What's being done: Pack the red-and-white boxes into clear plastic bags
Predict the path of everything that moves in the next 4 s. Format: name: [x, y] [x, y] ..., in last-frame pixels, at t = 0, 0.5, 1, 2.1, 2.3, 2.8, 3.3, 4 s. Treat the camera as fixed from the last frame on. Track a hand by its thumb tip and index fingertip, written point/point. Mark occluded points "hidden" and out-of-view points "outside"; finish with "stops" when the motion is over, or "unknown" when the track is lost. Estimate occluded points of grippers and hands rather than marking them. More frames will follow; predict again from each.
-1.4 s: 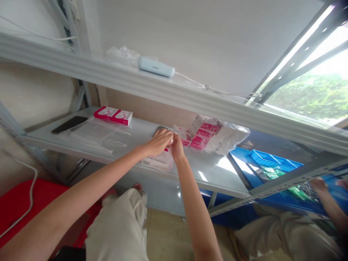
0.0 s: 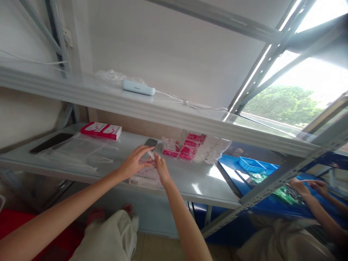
clear bag packed with red-and-white boxes: [146, 176] [146, 176] [144, 174] [140, 174] [140, 176] [141, 175] [172, 145] [170, 145]
left hand: [148, 161]/[152, 152] [150, 163]/[148, 167] unknown
right hand: [156, 152]/[149, 162] [156, 158]/[152, 164] [149, 163]/[147, 163] [157, 163]/[153, 167] [156, 171]/[150, 172] [158, 178]/[154, 174] [182, 148]/[182, 144] [177, 152]/[179, 147]

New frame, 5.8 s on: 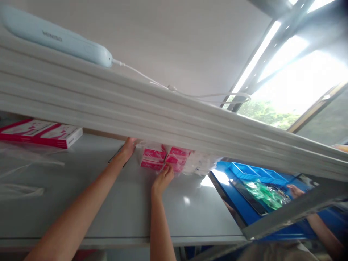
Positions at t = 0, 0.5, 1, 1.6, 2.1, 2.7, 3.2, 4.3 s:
clear bag packed with red-and-white boxes: [153, 157] [155, 157] [153, 157] [152, 156] [155, 158] [155, 157] [146, 162] [146, 162]
clear plastic bag: [22, 170] [22, 170] [22, 170] [22, 170] [22, 170] [22, 170] [22, 170] [53, 158]
right hand: [170, 166]/[166, 162] [168, 166]/[166, 160] [166, 165]/[166, 164] [163, 166]/[164, 160] [163, 166]/[165, 159] [164, 166]/[165, 160] [161, 174]/[164, 168] [59, 215]/[69, 179]

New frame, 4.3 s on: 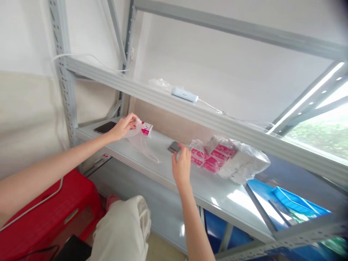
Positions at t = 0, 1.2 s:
clear plastic bag: [139, 141] [169, 179]
left hand: [136, 123]/[137, 123] [164, 174]/[171, 173]
right hand: [178, 155]/[178, 145] [183, 185]/[171, 169]

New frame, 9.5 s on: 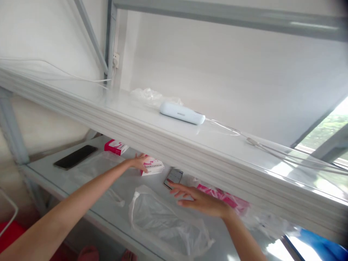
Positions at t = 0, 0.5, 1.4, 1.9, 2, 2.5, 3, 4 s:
clear plastic bag: [167, 221] [167, 221] [167, 221] [167, 221] [167, 221] [164, 224] [166, 233] [170, 237]
red-and-white box: hidden hidden outside [178, 245] [183, 243] [172, 220] [170, 234] [169, 229]
right hand: [178, 203]/[167, 185] [185, 211]/[177, 179] outside/[176, 248] [184, 233]/[173, 213] [183, 226]/[174, 208] [182, 216]/[175, 204] [176, 234]/[170, 204] [174, 232]/[170, 202]

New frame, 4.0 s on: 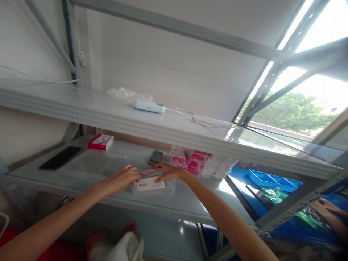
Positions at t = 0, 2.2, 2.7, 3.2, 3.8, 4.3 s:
clear plastic bag: [153, 187] [144, 183] [143, 182] [143, 182] [140, 185] [140, 186]
red-and-white box: [151, 180] hidden [143, 185] [139, 187] stops
left hand: [133, 180]/[136, 184] [146, 201]/[149, 202] [145, 201]/[148, 203] [123, 171]/[128, 171] [129, 171]/[132, 157] [152, 165]/[152, 172]

